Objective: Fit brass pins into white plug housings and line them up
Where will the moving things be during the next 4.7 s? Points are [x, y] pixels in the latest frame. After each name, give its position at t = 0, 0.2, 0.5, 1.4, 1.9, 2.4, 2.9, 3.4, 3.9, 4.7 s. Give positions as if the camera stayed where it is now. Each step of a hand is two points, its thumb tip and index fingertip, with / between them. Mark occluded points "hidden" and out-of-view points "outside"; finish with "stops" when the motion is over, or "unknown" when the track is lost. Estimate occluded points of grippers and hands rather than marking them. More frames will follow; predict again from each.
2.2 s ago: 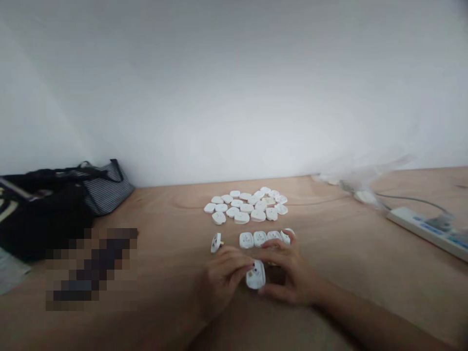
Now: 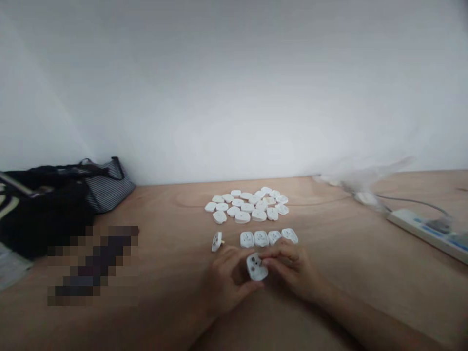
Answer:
white plug housing: [257, 267] [255, 266] [257, 265] [229, 241] stops
white plug housing: [247, 239] [247, 239] [247, 239] [247, 239] [247, 239] [275, 238] [267, 256] [266, 262] [263, 268] [272, 253]
brass pin: hidden hidden hidden hidden hidden [265, 262] [254, 261] [259, 264] [263, 259] [268, 252]
left hand: [261, 284]/[256, 252] [261, 282]/[257, 253] [259, 277]/[255, 250] [221, 252]/[222, 224] [235, 260]/[237, 263] [262, 269]/[269, 264] [253, 259]/[251, 265] [259, 262]/[254, 268] [259, 269]/[253, 255] [247, 272]/[251, 272]
right hand: [265, 260]/[261, 262] [263, 263]/[258, 266] [261, 287]/[257, 246] [228, 251]/[230, 235] [244, 253]/[245, 235] [270, 247]/[275, 234] [264, 270]/[264, 247] [263, 277]/[260, 252] [261, 287]/[258, 253] [269, 266]/[270, 242]

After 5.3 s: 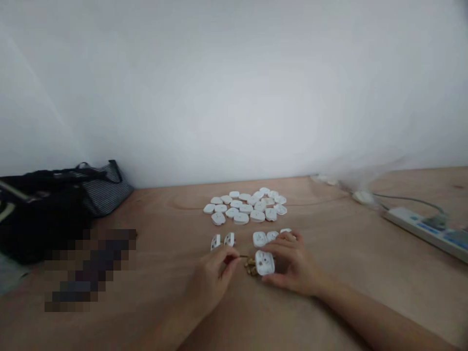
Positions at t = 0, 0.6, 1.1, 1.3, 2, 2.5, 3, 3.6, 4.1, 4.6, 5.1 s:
white plug housing: [265, 263] [261, 273] [262, 273] [260, 271] [254, 269] [255, 269] [256, 270] [257, 266] [250, 240] [242, 240] [242, 240]
brass pin: [261, 263] [255, 275] [255, 274] [255, 273] [250, 271] [251, 271] [253, 272] [253, 269] hidden hidden hidden
brass pin: [244, 256] [256, 264] [258, 265] [256, 265] [251, 262] [252, 262] [253, 262] [253, 259] hidden hidden hidden
brass pin: hidden hidden hidden hidden [269, 258] [269, 245] [261, 264] [260, 264] hidden hidden hidden
left hand: [236, 259]/[239, 261] [250, 268]/[259, 271] [253, 271]/[264, 271] [258, 288]/[257, 256] [253, 284]/[249, 253] [254, 284]/[249, 254] [260, 285]/[252, 256] [262, 284]/[250, 252] [229, 246]/[222, 233] [244, 272]/[247, 270] [249, 267]/[257, 265]
right hand: [263, 280]/[260, 254] [260, 294]/[253, 261] [260, 295]/[257, 253] [261, 295]/[259, 247] [271, 255]/[278, 256] [273, 246]/[268, 246] [264, 262]/[262, 267] [265, 289]/[260, 246] [253, 252]/[251, 235] [257, 245]/[255, 228] [267, 250]/[264, 234]

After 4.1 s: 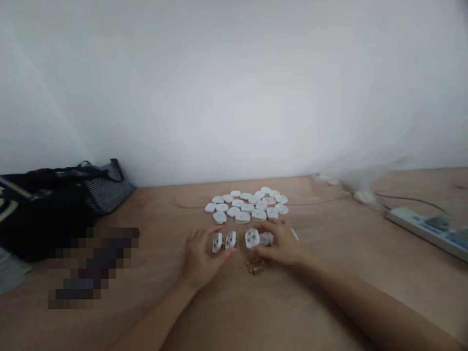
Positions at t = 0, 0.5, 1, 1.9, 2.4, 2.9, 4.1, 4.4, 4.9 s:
white plug housing: [263, 239] [263, 239] [266, 238] [269, 260] [267, 267] [268, 273] [270, 275] [267, 268] [264, 267]
brass pin: hidden hidden [256, 265] [249, 255] [259, 267] [261, 274] [263, 276] [261, 271] [258, 268]
left hand: [231, 245]/[224, 232] [246, 271]/[248, 269] [251, 266]/[259, 264] [243, 259]/[248, 259] [253, 272]/[265, 270] [253, 282]/[265, 279] [255, 280]/[267, 280] [257, 274]/[265, 272] [263, 284]/[258, 252]
right hand: [254, 251]/[252, 235] [259, 244]/[256, 227] [269, 249]/[266, 233] [273, 275]/[266, 253] [270, 284]/[261, 260] [269, 292]/[262, 269] [272, 298]/[264, 267] [268, 289]/[265, 258] [266, 289]/[263, 255]

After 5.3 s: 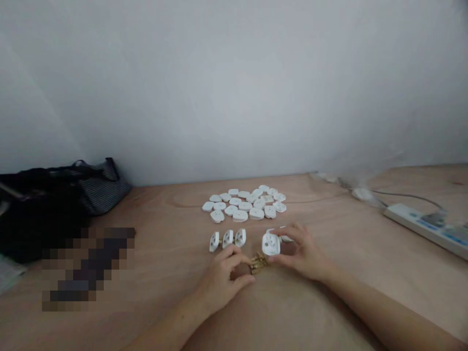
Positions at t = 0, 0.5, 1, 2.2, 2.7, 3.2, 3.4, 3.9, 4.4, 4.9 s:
white plug housing: [271, 245] [266, 253] [261, 267] [252, 267] [253, 264] [254, 265] [254, 265] [255, 263] [262, 239] [253, 235]
brass pin: [267, 245] [263, 253] [256, 268] [247, 268] [249, 265] [250, 267] [250, 267] [250, 266] hidden hidden
left hand: [253, 277]/[254, 265] [248, 262]/[249, 267] [248, 260]/[257, 262] [251, 280]/[253, 256] [253, 276]/[253, 253] [256, 277]/[255, 254] [257, 277]/[255, 255] [258, 279]/[250, 245] [253, 277]/[253, 260] [252, 272]/[260, 261]
right hand: [270, 261]/[269, 237] [266, 270]/[265, 244] [262, 288]/[256, 257] [267, 267]/[268, 262] [275, 251]/[269, 254] [271, 266]/[260, 268] [270, 268]/[260, 269] [263, 288]/[255, 243] [261, 254]/[259, 234] [261, 244]/[259, 225]

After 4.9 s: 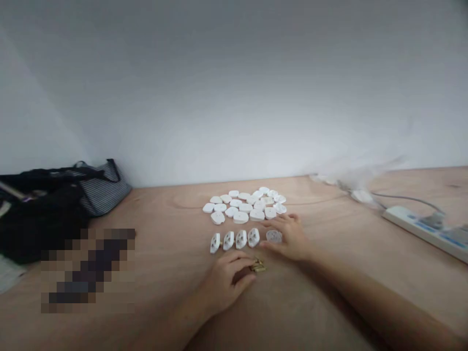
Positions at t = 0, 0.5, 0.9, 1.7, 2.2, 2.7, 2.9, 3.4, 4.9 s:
white plug housing: [273, 236] [272, 254] [272, 261] [270, 263] [269, 264] [267, 267] [267, 267] [273, 256] [264, 275]
brass pin: hidden [256, 270] [252, 272] [250, 262] [255, 261] [259, 266] [260, 266] [267, 255] [257, 276]
left hand: [253, 275]/[261, 264] [253, 272]/[260, 265] [249, 267]/[251, 274] [241, 261]/[246, 261] [246, 262]/[250, 267] [253, 265]/[254, 272] [255, 266]/[255, 271] [247, 261]/[252, 262] [253, 263]/[260, 259]
right hand: [261, 246]/[260, 227] [273, 272]/[266, 241] [271, 277]/[269, 253] [272, 281]/[265, 251] [268, 278]/[265, 255] [265, 278]/[265, 256] [264, 278]/[264, 256] [270, 267]/[270, 245] [260, 295]/[256, 262]

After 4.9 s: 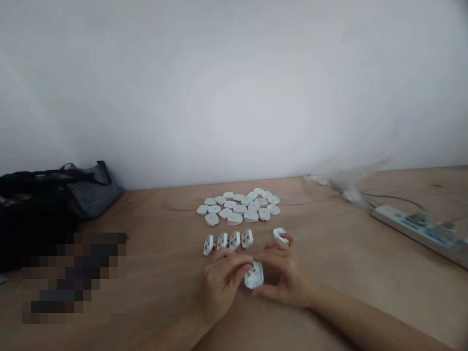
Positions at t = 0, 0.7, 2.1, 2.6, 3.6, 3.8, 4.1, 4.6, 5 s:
white plug housing: [254, 276] [256, 276] [247, 264] [249, 267] [251, 264] [250, 266] [254, 265] [265, 236] [258, 236]
brass pin: [249, 277] hidden [242, 267] [245, 269] [248, 267] [247, 268] [250, 269] hidden hidden
brass pin: [252, 266] [252, 267] [243, 257] [246, 261] [248, 258] [247, 258] [250, 259] hidden hidden
brass pin: hidden hidden [263, 270] [263, 265] [256, 260] [254, 262] [256, 263] hidden hidden
left hand: [246, 265]/[252, 260] [250, 268]/[252, 262] [248, 277]/[245, 253] [251, 284]/[248, 256] [257, 280]/[249, 254] [258, 279]/[249, 255] [259, 283]/[252, 255] [249, 278]/[253, 269] [251, 278]/[260, 265]
right hand: [253, 296]/[249, 263] [256, 292]/[255, 244] [265, 269]/[267, 271] [265, 263]/[267, 267] [260, 257]/[259, 263] [258, 261]/[257, 263] [259, 287]/[253, 250] [265, 246]/[263, 231] [266, 245]/[265, 224]

